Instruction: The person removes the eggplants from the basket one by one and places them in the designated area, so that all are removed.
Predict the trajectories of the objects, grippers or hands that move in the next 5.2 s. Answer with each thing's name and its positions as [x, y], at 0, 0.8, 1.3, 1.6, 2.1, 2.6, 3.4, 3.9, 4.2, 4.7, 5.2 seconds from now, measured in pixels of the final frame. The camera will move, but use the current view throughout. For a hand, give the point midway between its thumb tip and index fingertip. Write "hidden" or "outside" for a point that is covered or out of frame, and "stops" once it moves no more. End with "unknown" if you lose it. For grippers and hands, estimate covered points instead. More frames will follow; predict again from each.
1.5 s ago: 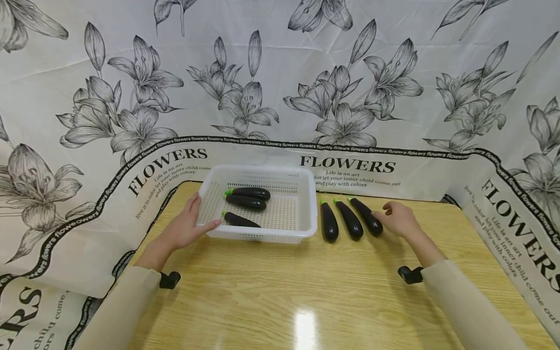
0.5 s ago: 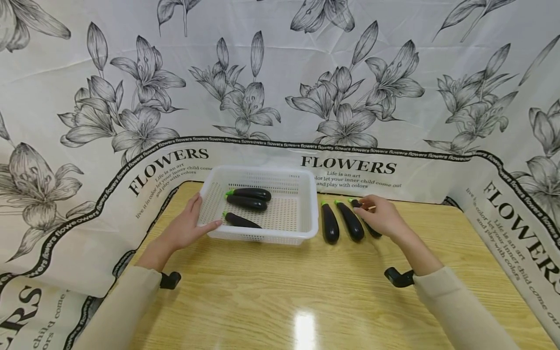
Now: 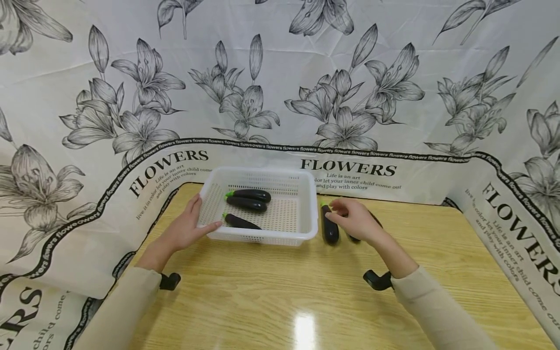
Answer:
dark purple eggplant: [242, 223] [242, 223] [242, 223] [242, 223] [242, 223] [242, 221] [248, 216] [249, 215] [256, 209] [267, 206] [283, 203]
right hand: [336, 209] [298, 216] [278, 216] [267, 218] [254, 218] [256, 217] [265, 220] [264, 219] [268, 213] [280, 210] [293, 208]

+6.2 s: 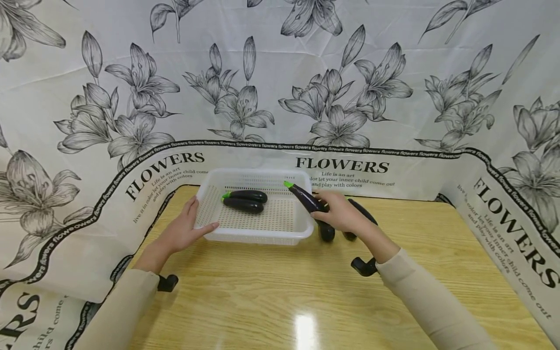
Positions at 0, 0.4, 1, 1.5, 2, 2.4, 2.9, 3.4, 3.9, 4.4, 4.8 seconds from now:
dark purple eggplant: [308, 200] [332, 201] [356, 202] [373, 205] [382, 208] [381, 212] stops
right hand: [320, 206] [342, 207] [367, 206] [382, 207] [391, 212] [393, 215] [390, 215] [392, 215] [397, 214] [377, 206] [344, 204]

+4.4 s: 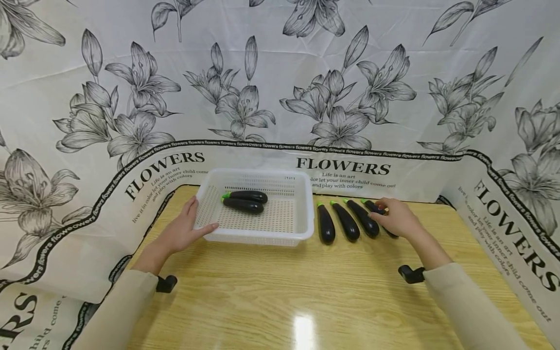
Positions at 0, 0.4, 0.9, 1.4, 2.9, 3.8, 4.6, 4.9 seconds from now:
dark purple eggplant: [244, 205] [244, 205] [244, 205] [244, 205] [243, 204] [253, 215] [278, 203] [287, 199]
right hand: [378, 208] [345, 206] [311, 209] [281, 214] [258, 210] [269, 220] [290, 208] [300, 202]

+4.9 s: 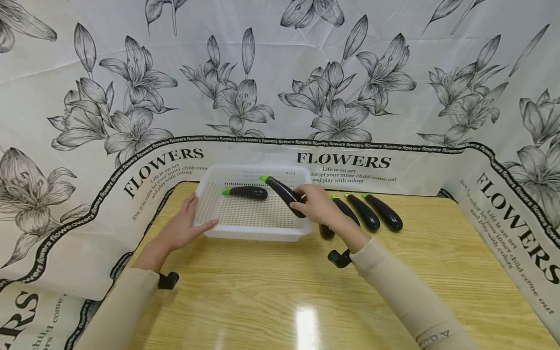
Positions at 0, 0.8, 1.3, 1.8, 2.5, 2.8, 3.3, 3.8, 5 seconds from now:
dark purple eggplant: [287, 195] [334, 200] [372, 197] [398, 200] [401, 210] [400, 211] [403, 210] stops
right hand: [299, 198] [346, 204] [385, 200] [411, 203] [414, 213] [415, 213] [419, 212] [421, 210] [344, 197]

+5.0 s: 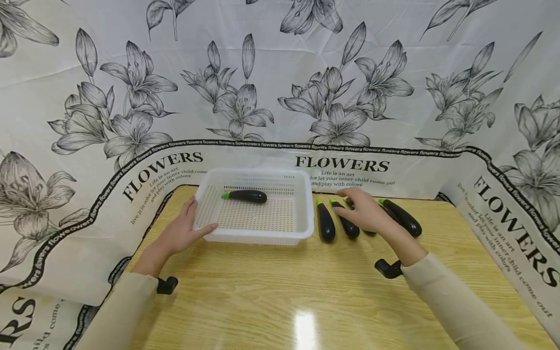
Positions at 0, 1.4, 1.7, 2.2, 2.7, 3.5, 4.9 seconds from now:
dark purple eggplant: [248, 195] [248, 195] [248, 195] [246, 196] [243, 197] [254, 183] [318, 204]
right hand: [344, 200] [275, 194] [268, 195] [263, 196] [262, 198] [274, 189] [339, 214]

